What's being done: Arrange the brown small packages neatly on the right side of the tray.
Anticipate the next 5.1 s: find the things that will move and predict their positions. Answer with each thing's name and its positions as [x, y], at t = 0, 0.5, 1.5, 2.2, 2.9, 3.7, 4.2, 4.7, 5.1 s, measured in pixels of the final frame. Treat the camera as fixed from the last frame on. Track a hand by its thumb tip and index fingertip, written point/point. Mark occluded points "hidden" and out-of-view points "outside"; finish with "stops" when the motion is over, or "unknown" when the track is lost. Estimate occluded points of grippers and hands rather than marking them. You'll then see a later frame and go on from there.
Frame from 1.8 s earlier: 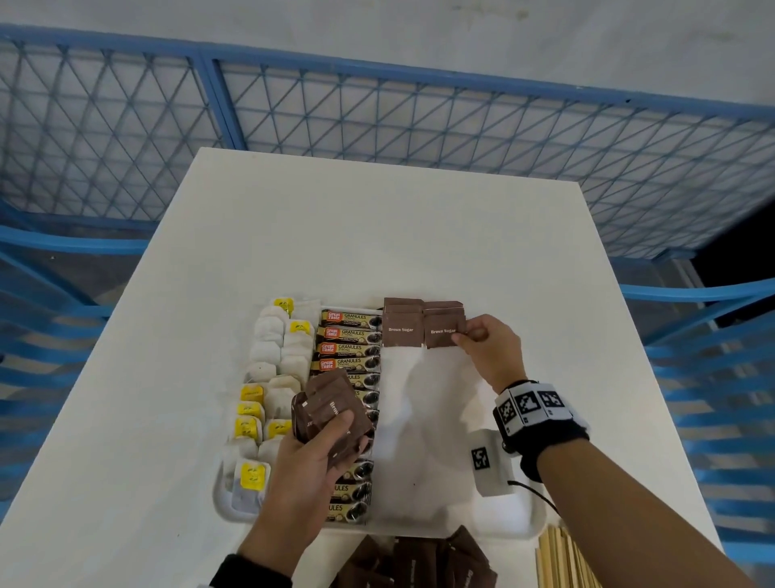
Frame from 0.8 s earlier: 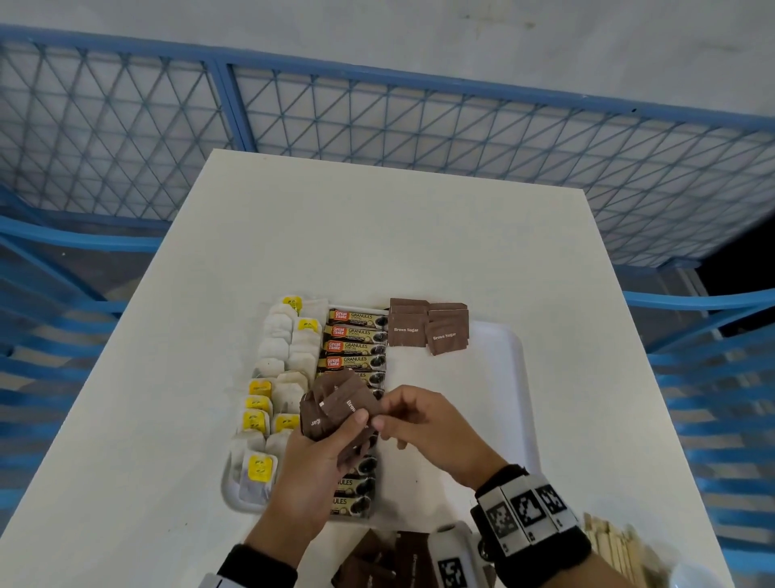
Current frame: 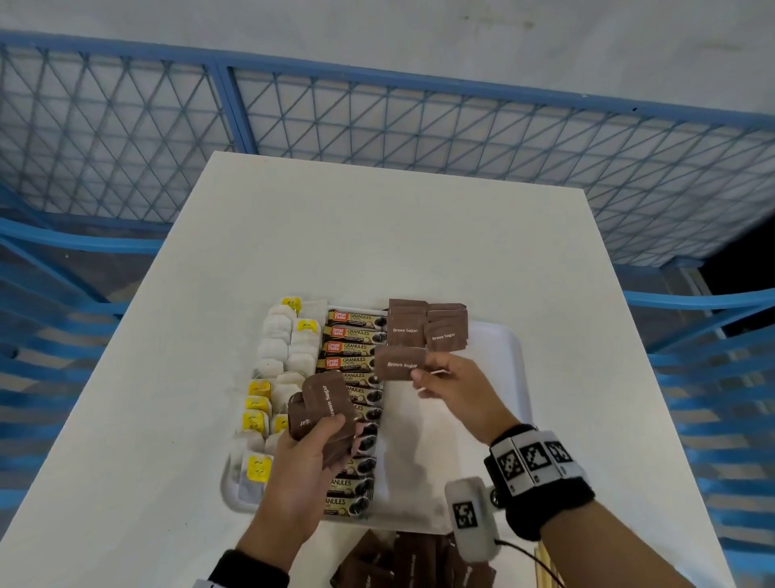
small stack of brown sugar packets: [321, 412] [315, 416] [323, 420] [315, 426] [327, 417] stops
brown sugar packet: [401, 363] [405, 338] [404, 338] [404, 338] hidden hidden hidden hidden hidden
brown sugar packet: hidden hidden [361, 388] [412, 356] [404, 348] stops
brown sugar packet: hidden hidden hidden hidden hidden [373, 406] [386, 401] [450, 345] [445, 337]
left hand: [343, 414]/[348, 401] [333, 415]/[338, 397] [352, 414]/[352, 397] [332, 417]/[341, 402] [348, 420]/[346, 396] [346, 398]/[358, 399] [352, 415]/[357, 402] [342, 420]/[349, 406] [344, 417]/[349, 401]
right hand: [412, 375]/[410, 371] [416, 342]/[429, 326] [361, 400]/[365, 394] [419, 365]/[425, 360] [415, 346]/[429, 341] [395, 404]/[392, 396] [398, 403]/[405, 373] [460, 345]/[471, 327] [454, 335]/[468, 319]

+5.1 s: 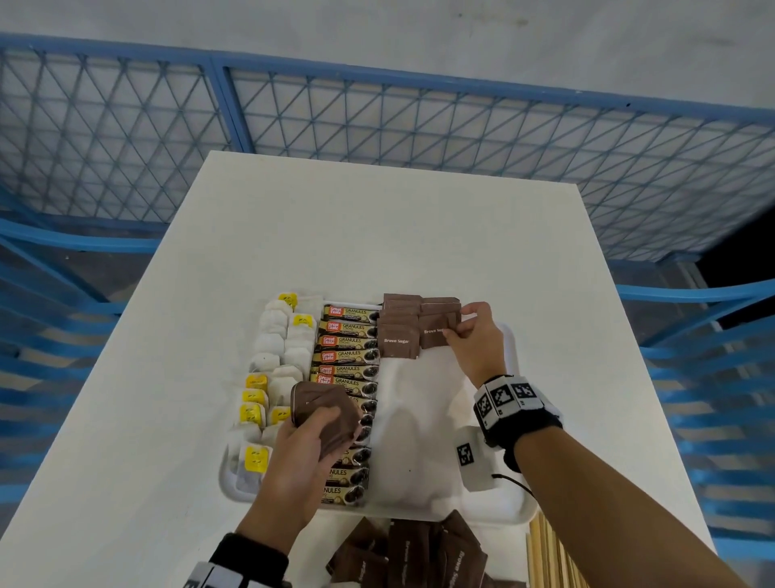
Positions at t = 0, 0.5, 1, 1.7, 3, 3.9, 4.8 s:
small stack of brown sugar packets: [325, 411] [339, 405] [333, 415] [331, 416] [332, 394] hidden hidden
brown sugar packet: hidden hidden [368, 396] [443, 348] [440, 343] hidden hidden
brown sugar packet: hidden hidden hidden hidden [366, 403] [444, 338] [440, 348]
left hand: [339, 407]/[344, 393] [355, 402]/[353, 382] [341, 385]/[356, 384] [349, 414]/[362, 403] [358, 395]/[366, 386] [389, 353]/[387, 355] [393, 344]/[376, 330]
right hand: [448, 329]/[461, 312] [447, 329]/[457, 319] [375, 397]/[382, 398] [454, 354]/[456, 355] [373, 410]/[383, 415] [455, 345]/[462, 342] [454, 343]/[468, 334]

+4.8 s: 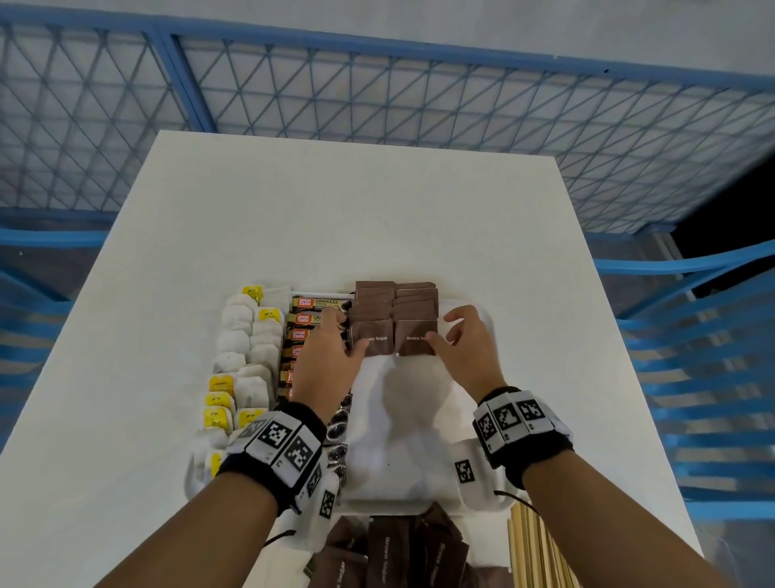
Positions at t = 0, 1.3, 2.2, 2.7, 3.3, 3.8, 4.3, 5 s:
fanned bunch of brown sugar packets: hidden [442, 551] [462, 523] [348, 562] [321, 536] [289, 547] outside outside
brown sugar packet: hidden [339, 570] [275, 563] hidden hidden hidden hidden hidden
left hand: [366, 335]/[348, 321] [319, 587]/[320, 562] [262, 565]/[279, 538] [300, 543]/[364, 563] [345, 524]/[366, 523] [308, 529]/[311, 512] outside/[336, 544] outside
right hand: [430, 330]/[445, 320] [430, 568]/[448, 549] [476, 525]/[474, 503] [360, 539]/[371, 510] [326, 552]/[350, 465] [370, 585]/[378, 568] outside/[364, 570] outside

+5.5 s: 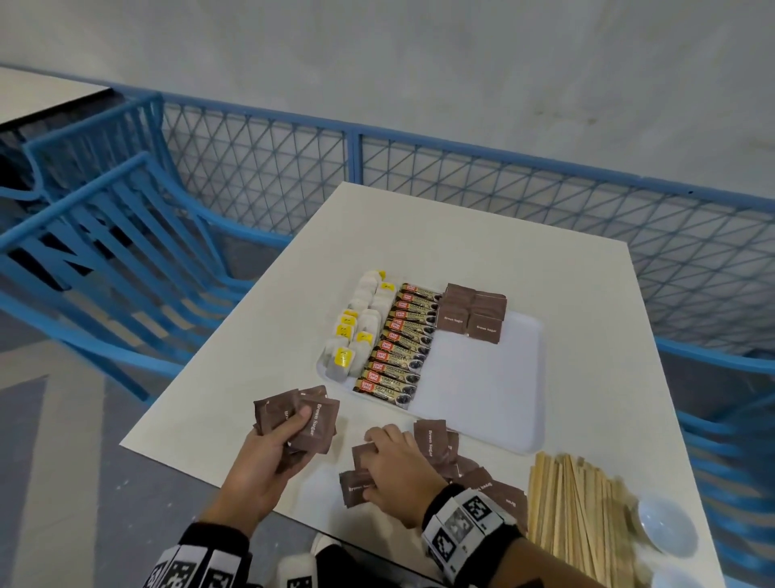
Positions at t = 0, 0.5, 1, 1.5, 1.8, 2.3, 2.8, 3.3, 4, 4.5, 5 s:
fanned bunch of brown sugar packets: [297, 421] [290, 418] [358, 357] [379, 332] [381, 333] [373, 332] [378, 331] [388, 328] [391, 329] [385, 325] [385, 331]
few brown sugar packets: [360, 476] [367, 450] [395, 352] hidden hidden hidden hidden hidden hidden hidden hidden
brown sugar packet: hidden hidden hidden [406, 330] [445, 335] [454, 328] [451, 326] [448, 315] [451, 304] stops
brown sugar packet: hidden hidden hidden hidden hidden hidden hidden hidden [417, 322] [437, 316] [484, 329]
left hand: [310, 409]/[313, 391] [305, 409]/[310, 390] [363, 350]/[374, 344] [394, 341]/[403, 330] [396, 336]/[400, 326] [387, 332]/[390, 320] [393, 331]/[396, 319] [403, 327]/[408, 322] [408, 328]/[412, 319] [404, 324]/[405, 315] [402, 325]/[403, 318]
right hand: [367, 480]/[368, 452] [373, 447]/[366, 436] [393, 350]/[396, 336] [404, 342]/[402, 322] [446, 339]/[453, 338] [457, 328]/[462, 323] [453, 322]/[462, 316] [450, 306]/[456, 304] [422, 336]/[420, 330] [442, 334]/[439, 332] [493, 338]/[504, 335]

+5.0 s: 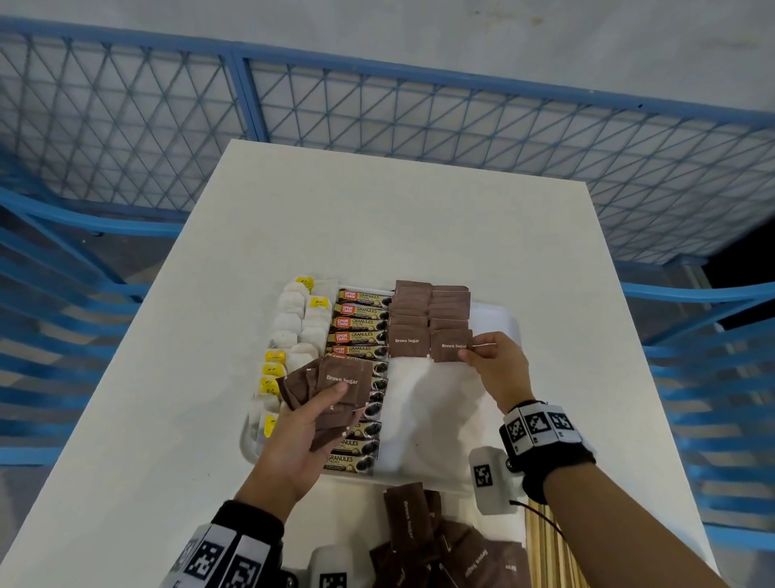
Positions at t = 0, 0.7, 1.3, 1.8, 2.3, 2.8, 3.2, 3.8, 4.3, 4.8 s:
fanned bunch of brown sugar packets: [325, 394] [330, 390] [330, 394] [322, 401] [323, 400] [325, 394] [320, 399] [334, 404] [335, 402] [340, 398]
brown sugar packet: [345, 379] [349, 378] [364, 378] [419, 354] [408, 351] stops
brown sugar packet: hidden hidden hidden hidden hidden hidden [360, 391] [408, 375] [456, 353] [449, 350]
left hand: [346, 383]/[346, 364] [350, 381]/[351, 366] [351, 383]/[354, 366] [331, 384]/[338, 372] [336, 384]/[341, 367] [345, 380]/[344, 361] [340, 380]/[348, 370] [353, 396]/[356, 384] [351, 396]/[357, 388] [359, 393]/[360, 378]
right hand: [461, 350]/[473, 344] [457, 345]/[471, 338] [369, 387]/[377, 378] [426, 361]/[433, 366] [415, 354]/[427, 344] [380, 351]/[388, 363] [371, 385]/[371, 378] [411, 381]/[422, 364] [462, 355]/[471, 341] [453, 346]/[474, 328]

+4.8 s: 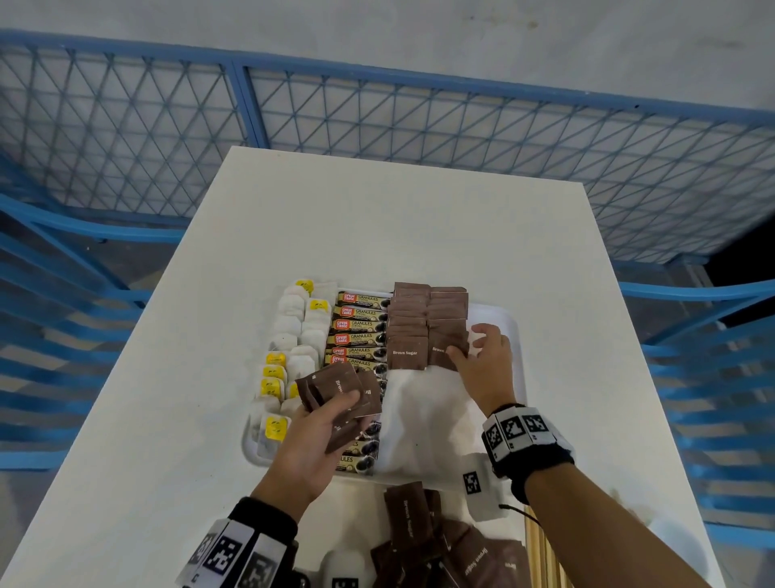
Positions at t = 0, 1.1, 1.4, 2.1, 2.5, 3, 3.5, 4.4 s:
fanned bunch of brown sugar packets: [339, 399] [344, 406] [344, 406] [343, 410] [342, 407] [340, 405] [336, 410] [318, 412]
brown sugar packet: hidden [386, 384] [394, 399] [454, 362] [446, 354] stops
brown sugar packet: hidden hidden hidden [358, 404] [367, 400] [375, 398] [387, 383] [412, 376]
left hand: [358, 394]/[359, 379] [366, 397]/[367, 383] [371, 402]/[372, 385] [357, 403]/[361, 388] [364, 404]/[363, 386] [370, 403]/[361, 380] [348, 381]/[361, 382] [337, 398]/[345, 390]
right hand: [451, 346]/[473, 329] [400, 386]/[396, 382] [405, 391]/[395, 379] [463, 369]/[464, 362] [455, 357]/[464, 352] [396, 371]/[398, 381] [397, 389]/[392, 379] [419, 378]/[427, 373]

